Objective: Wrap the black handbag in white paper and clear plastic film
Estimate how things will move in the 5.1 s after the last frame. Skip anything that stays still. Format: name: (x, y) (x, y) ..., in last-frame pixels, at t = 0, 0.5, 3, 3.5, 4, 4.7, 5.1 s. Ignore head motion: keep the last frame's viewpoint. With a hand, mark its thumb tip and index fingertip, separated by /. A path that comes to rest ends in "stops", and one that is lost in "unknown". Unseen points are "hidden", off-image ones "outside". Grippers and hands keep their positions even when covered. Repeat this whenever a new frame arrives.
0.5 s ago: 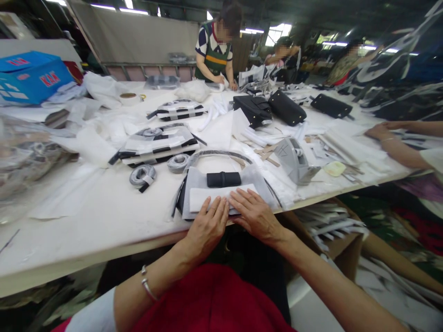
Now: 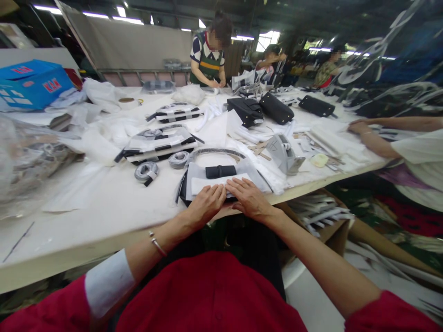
white paper roll: hidden hidden (251, 133) (278, 150) (221, 205) (237, 194) hidden
left hand: (219, 199)/(226, 191) (216, 191)/(224, 184) unknown
right hand: (234, 205)/(224, 187) (231, 198)/(224, 180) (260, 134)/(262, 132) (332, 162)/(320, 163) (261, 208)/(262, 205) (252, 191)/(259, 187) (253, 195)/(258, 186)

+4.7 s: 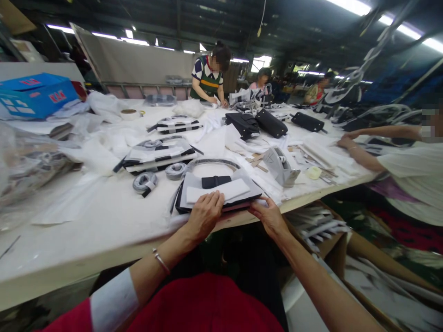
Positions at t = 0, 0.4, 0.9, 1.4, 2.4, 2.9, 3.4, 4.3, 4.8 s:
black handbag with white padding: (217, 189) (217, 189) (215, 190) (217, 190) (215, 189) (211, 191) (212, 194) (208, 190) (211, 189)
right hand: (251, 203)/(258, 199) (253, 208)/(257, 198) (236, 206)/(227, 195) (241, 211)/(236, 201) (244, 208)/(245, 207) (235, 202)/(235, 201) (231, 201)/(233, 202) (226, 194)/(223, 197) (244, 224)/(234, 225)

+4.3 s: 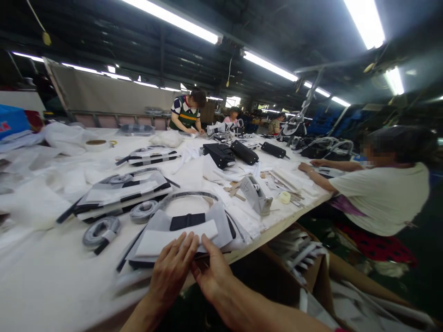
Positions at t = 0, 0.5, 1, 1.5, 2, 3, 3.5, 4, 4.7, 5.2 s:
black handbag with white padding: (184, 232) (187, 230) (183, 225) (183, 230) (178, 222) (175, 217) (174, 216) (185, 232) (184, 227) (184, 228)
white paper roll: hidden hidden hidden hidden (195, 231) (184, 225) (183, 222) hidden hidden hidden
translucent wrapping strip: hidden hidden hidden hidden (233, 223) (222, 247) (198, 265) (190, 285) (206, 290) (202, 290)
left hand: (188, 251)/(199, 237) (188, 254)/(200, 239) (177, 245)/(186, 231) (180, 249)/(192, 236) (167, 242)/(167, 225) (167, 238)/(159, 231) (165, 237)/(158, 225) (188, 257)/(199, 243) (194, 249)/(199, 236) (191, 248)/(197, 236)
right hand: (205, 234)/(201, 238) (223, 273)/(212, 276) (243, 221)/(244, 221) (243, 221)/(243, 220) (242, 218)/(241, 219) (215, 250)/(209, 249) (208, 255)/(206, 257) unknown

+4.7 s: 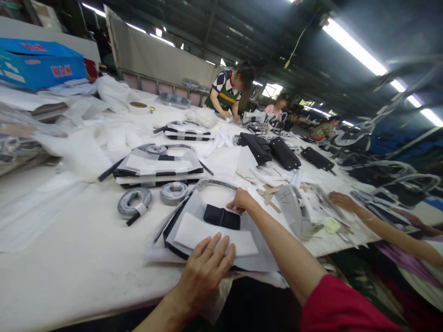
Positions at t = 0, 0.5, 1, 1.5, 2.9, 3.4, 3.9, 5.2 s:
translucent wrapping strip: (220, 295) (218, 296) (251, 198) (241, 233) (237, 218) (239, 217) (236, 219) (243, 249)
right hand: (227, 210)/(235, 199) (238, 206)/(238, 195) (249, 210)/(255, 192) (238, 257)/(232, 254) (245, 279)/(249, 278) (241, 262)/(244, 258) (245, 268)/(243, 258) (256, 287)/(246, 288)

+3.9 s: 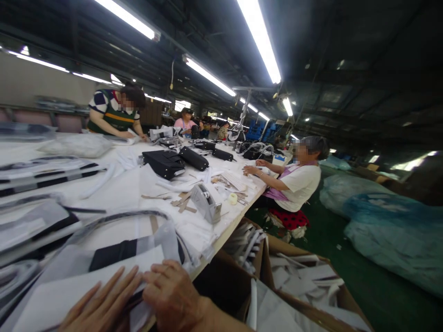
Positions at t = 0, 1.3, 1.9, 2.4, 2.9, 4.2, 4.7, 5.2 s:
translucent wrapping strip: (145, 251) (147, 283) (145, 291) (145, 263) (149, 259) (150, 254) stops
right hand: (151, 300)/(149, 291) (158, 311)/(146, 325) (152, 321)/outside (153, 275)/(157, 284) (154, 274)/(159, 281) (155, 271)/(160, 267) (151, 268)/(159, 261) (157, 264)/(160, 260)

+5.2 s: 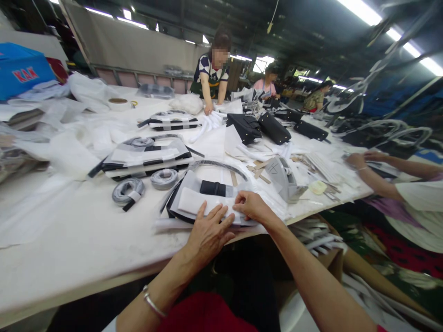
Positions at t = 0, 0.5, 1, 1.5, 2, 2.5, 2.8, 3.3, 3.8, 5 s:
translucent wrapping strip: (230, 199) (233, 198) (233, 200) (234, 201) (233, 201) (231, 201) (226, 198) (226, 193) (233, 218) (229, 203)
piece of clear tape: hidden hidden hidden (301, 179) (306, 207) (237, 206) (225, 205) (225, 204) (224, 205) hidden
left hand: (233, 234)/(235, 217) (234, 231)/(235, 217) (229, 225)/(235, 216) (228, 225)/(235, 215) (232, 226)/(235, 217) (232, 229)/(235, 217) (230, 226)/(236, 214) (229, 226)/(232, 214) (228, 229)/(232, 214) (224, 231)/(229, 215)
right hand: (235, 208)/(237, 206) (287, 181)/(287, 183) (300, 176)/(300, 185) (305, 174)/(302, 178) (304, 196)/(304, 201) (243, 215)/(251, 215) (235, 216)/(238, 209) (237, 214)/(238, 209) (232, 216)/(230, 209) (228, 191)/(228, 178)

